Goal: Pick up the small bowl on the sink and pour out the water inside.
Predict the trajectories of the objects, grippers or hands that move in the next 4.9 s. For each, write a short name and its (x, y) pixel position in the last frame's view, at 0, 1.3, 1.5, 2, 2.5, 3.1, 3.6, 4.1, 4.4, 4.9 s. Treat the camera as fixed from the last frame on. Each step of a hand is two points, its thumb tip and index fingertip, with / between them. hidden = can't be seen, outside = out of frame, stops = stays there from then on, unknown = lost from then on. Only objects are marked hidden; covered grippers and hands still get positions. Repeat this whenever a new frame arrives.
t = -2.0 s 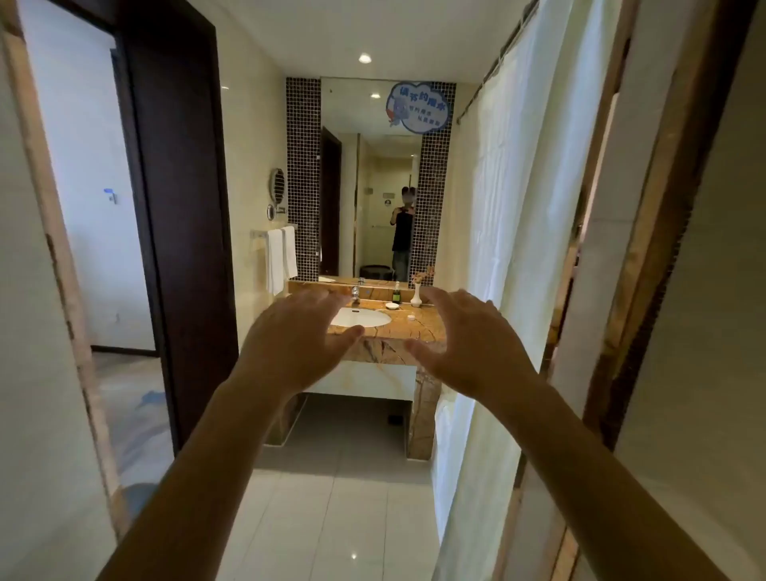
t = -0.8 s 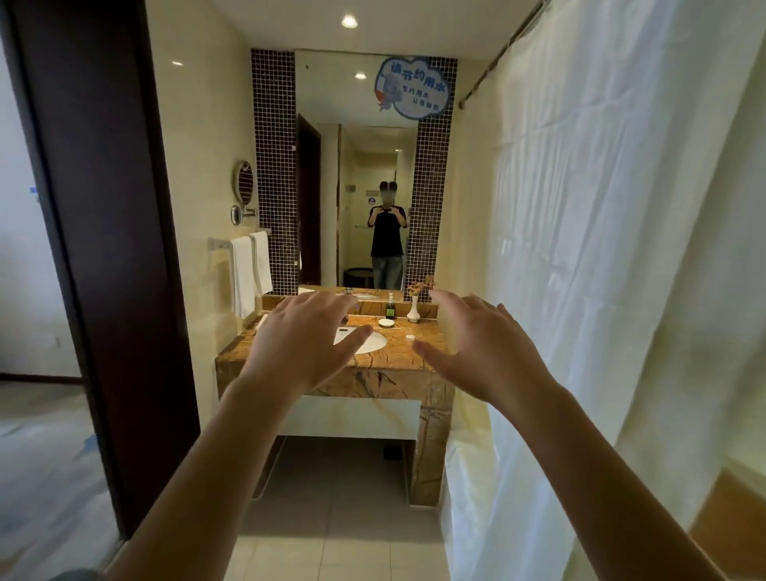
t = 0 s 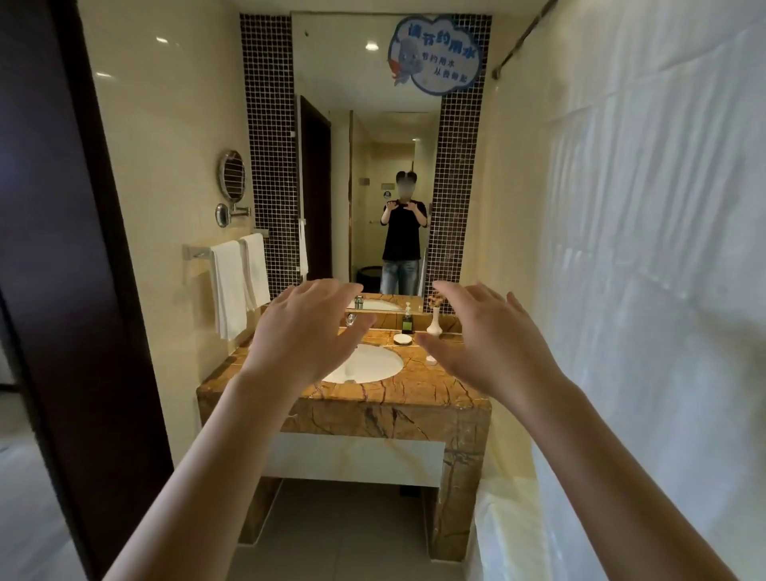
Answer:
left hand: (374, 311)/(360, 281) (370, 242)/(366, 231) (373, 242)/(368, 231) (369, 232)/(367, 223) (364, 226)/(364, 221) (378, 223)/(376, 218) (385, 233)/(385, 228) (388, 275)/(389, 274) (390, 311)/(391, 312) (392, 321)/(394, 322)
right hand: (413, 330)/(434, 276) (384, 245)/(398, 226) (386, 243)/(398, 226) (379, 235)/(390, 223) (374, 229)/(385, 218) (385, 223)/(394, 215) (391, 234)/(400, 227) (399, 273)/(406, 269) (403, 315)/(411, 313) (410, 336)/(411, 342)

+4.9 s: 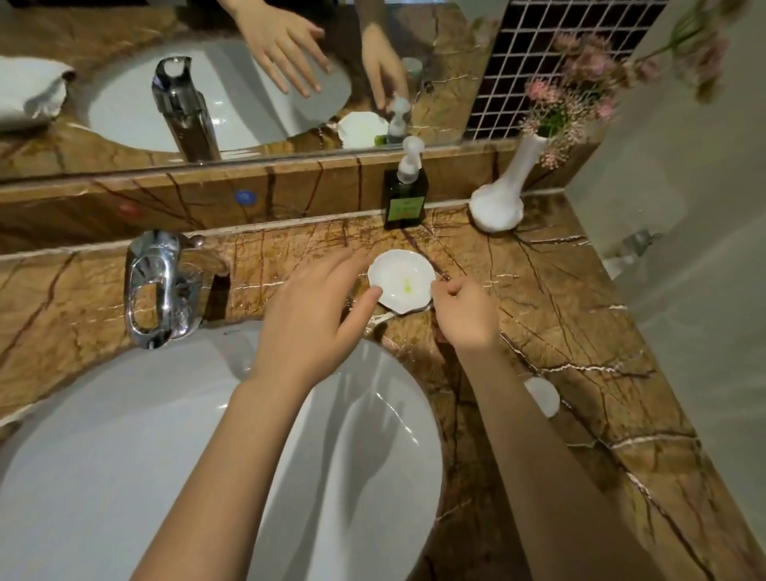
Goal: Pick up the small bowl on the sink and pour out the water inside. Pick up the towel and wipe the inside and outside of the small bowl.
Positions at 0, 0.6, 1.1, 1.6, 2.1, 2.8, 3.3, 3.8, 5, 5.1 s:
small white shell-shaped bowl: (401, 280) (378, 292) (268, 391) (200, 424) (188, 416) (91, 453) (17, 437) outside outside outside
left hand: (375, 285)/(372, 257) (326, 302)/(323, 274) (124, 481)/(149, 423) (57, 548)/(89, 487) (45, 540)/(78, 477) outside outside outside outside outside
right hand: (436, 280)/(439, 295) (411, 291)/(407, 280) (304, 381)/(300, 372) (243, 420)/(245, 431) (234, 420)/(234, 432) (139, 449)/(127, 460) (61, 434)/(63, 429) (25, 448)/(14, 431) outside outside

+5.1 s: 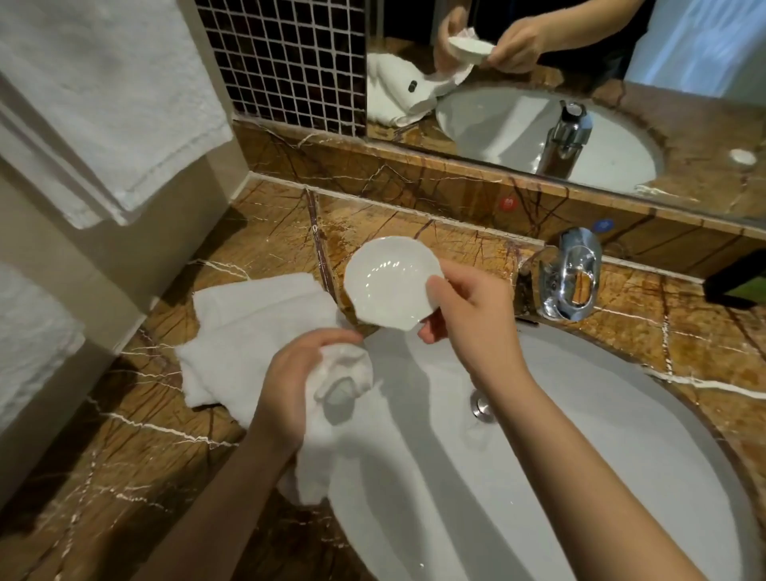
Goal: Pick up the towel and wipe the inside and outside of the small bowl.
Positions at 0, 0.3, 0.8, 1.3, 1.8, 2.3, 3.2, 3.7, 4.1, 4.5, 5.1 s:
small white shell-shaped bowl: (393, 283) (356, 308) (366, 313) (349, 335) (360, 326) (356, 318) (381, 341) (372, 322) (361, 319) (365, 303) (372, 280)
white hand towel: (278, 365) (262, 364) (272, 357) (302, 365) (296, 364) (297, 366) (322, 389) (339, 389) (308, 356) (306, 351) (298, 356)
left hand: (333, 344)/(360, 342) (317, 309)/(343, 329) (331, 326)/(355, 336) (324, 320)/(335, 351) (339, 328)/(359, 312) (324, 329)/(346, 324) (349, 313)/(370, 309) (347, 326)/(362, 328) (357, 330)/(369, 331) (354, 317)/(365, 313) (340, 291)/(355, 289)
right hand: (441, 282)/(408, 275) (399, 287)/(365, 283) (349, 367)/(351, 352) (394, 330)/(387, 299) (380, 319)/(378, 331) (352, 346)/(354, 388) (417, 363)/(398, 353) (433, 343)/(434, 318) (357, 336)/(358, 302) (395, 312)/(384, 297) (403, 330)/(397, 349)

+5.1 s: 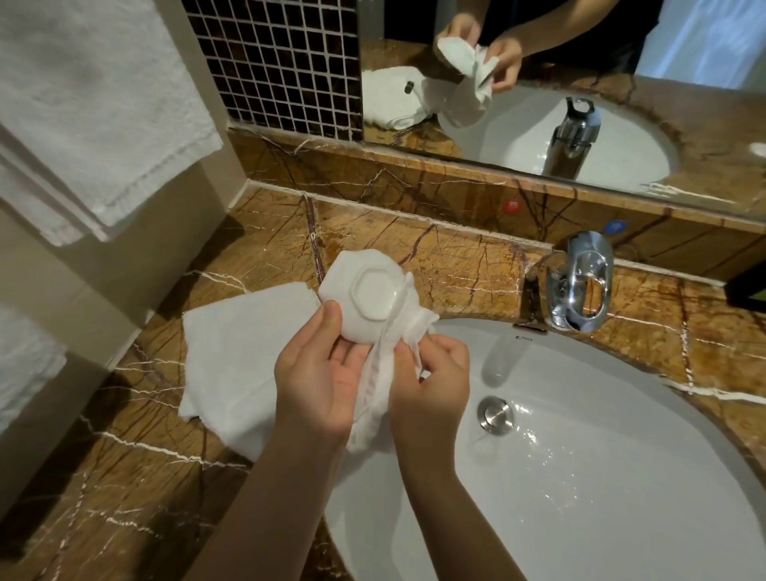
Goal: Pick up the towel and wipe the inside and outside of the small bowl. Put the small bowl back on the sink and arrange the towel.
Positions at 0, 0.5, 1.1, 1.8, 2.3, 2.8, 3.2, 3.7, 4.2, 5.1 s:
small white shell-shaped bowl: (365, 294) (318, 242) (339, 287) (700, 225) outside (717, 341) (720, 335) (728, 336) stops
white hand towel: (293, 371) (297, 376) (269, 358) stops
left hand: (333, 305)/(350, 301) (301, 252)/(312, 223) (317, 318)/(324, 306) (629, 266)/(658, 185) outside (716, 354)/(709, 321) (703, 366)/(704, 333) outside outside outside
right hand: (401, 343)/(394, 365) (327, 314)/(325, 334) (392, 253)/(367, 290) outside/(731, 253) outside (761, 365)/(742, 354) (758, 362)/(762, 353) outside outside outside

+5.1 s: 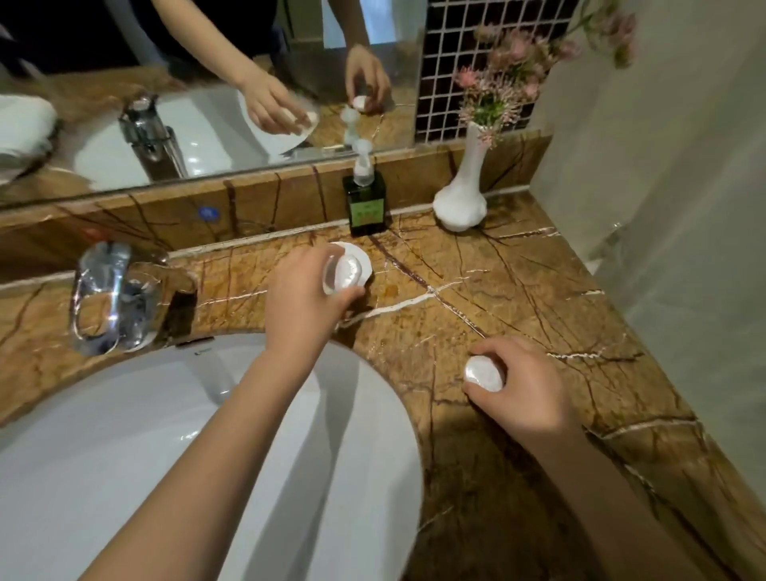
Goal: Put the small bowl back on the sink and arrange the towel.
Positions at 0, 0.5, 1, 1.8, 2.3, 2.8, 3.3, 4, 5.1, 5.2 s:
small round white wrapped soap: (483, 374) (437, 327) (375, 273) (327, 266) (316, 261) (316, 261) hidden hidden hidden hidden
left hand: (365, 288)/(341, 254) (356, 274)/(330, 251) (327, 278)/(307, 259) (274, 299)/(278, 287) (286, 211)/(279, 195) (263, 109)/(244, 89) outside outside outside outside
right hand: (466, 381)/(469, 350) (424, 337)/(427, 312) (365, 285)/(368, 250) (326, 276)/(328, 239) (319, 199)/(331, 148) (322, 142)/(340, 44) outside outside outside outside

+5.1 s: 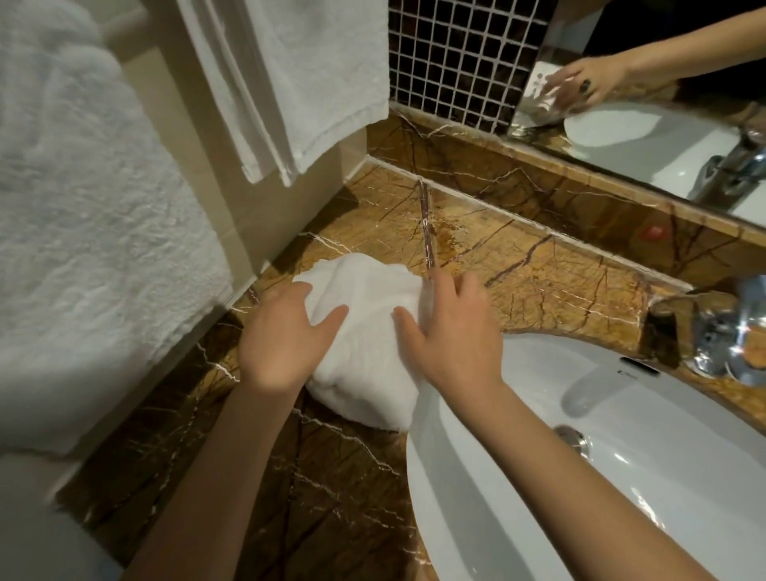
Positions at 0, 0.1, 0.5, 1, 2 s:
white hand towel: (363, 341) (365, 341) (364, 336) (360, 337) (375, 331)
left hand: (340, 302)/(312, 284) (337, 299)/(319, 287) (331, 296)/(323, 297) (322, 290)/(300, 272) (364, 317)/(341, 267)
right hand: (400, 306)/(431, 274) (393, 319)/(431, 283) (423, 315)/(422, 277) (411, 312)/(426, 286) (414, 269)/(424, 239)

